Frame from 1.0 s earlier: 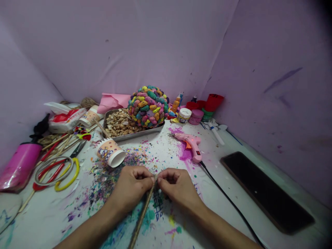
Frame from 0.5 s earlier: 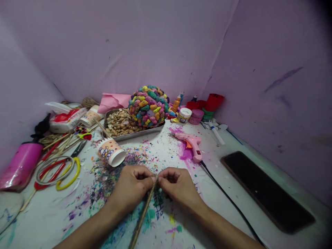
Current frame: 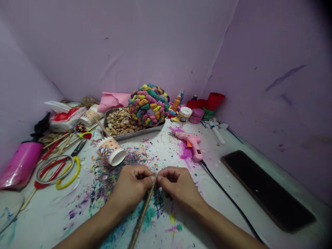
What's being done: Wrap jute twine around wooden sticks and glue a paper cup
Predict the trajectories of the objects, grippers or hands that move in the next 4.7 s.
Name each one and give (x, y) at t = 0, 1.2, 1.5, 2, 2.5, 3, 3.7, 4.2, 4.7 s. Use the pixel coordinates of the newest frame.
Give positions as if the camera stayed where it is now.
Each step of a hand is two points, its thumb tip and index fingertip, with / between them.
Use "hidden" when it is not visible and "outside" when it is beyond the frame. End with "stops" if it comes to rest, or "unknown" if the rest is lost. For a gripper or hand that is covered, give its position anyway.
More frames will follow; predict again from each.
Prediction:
twine-wrapped wooden stick: (143, 212) (144, 212) (143, 211) (142, 214) (144, 212) (145, 213) (159, 205) (174, 211) (172, 207)
left hand: (156, 179)/(157, 183) (156, 177)/(156, 181) (158, 176)/(156, 179) (159, 176)/(157, 178) (159, 176)/(159, 179) (157, 181)/(155, 191) (152, 166)/(155, 183) (149, 174)/(148, 179) (151, 176)/(150, 182)
right hand: (158, 178)/(156, 181) (158, 178)/(156, 181) (158, 177)/(161, 182) (156, 177)/(162, 182) (158, 172)/(154, 170) (159, 171)/(157, 172) (175, 154)/(173, 158) (153, 175)/(151, 168) (154, 173)/(152, 167)

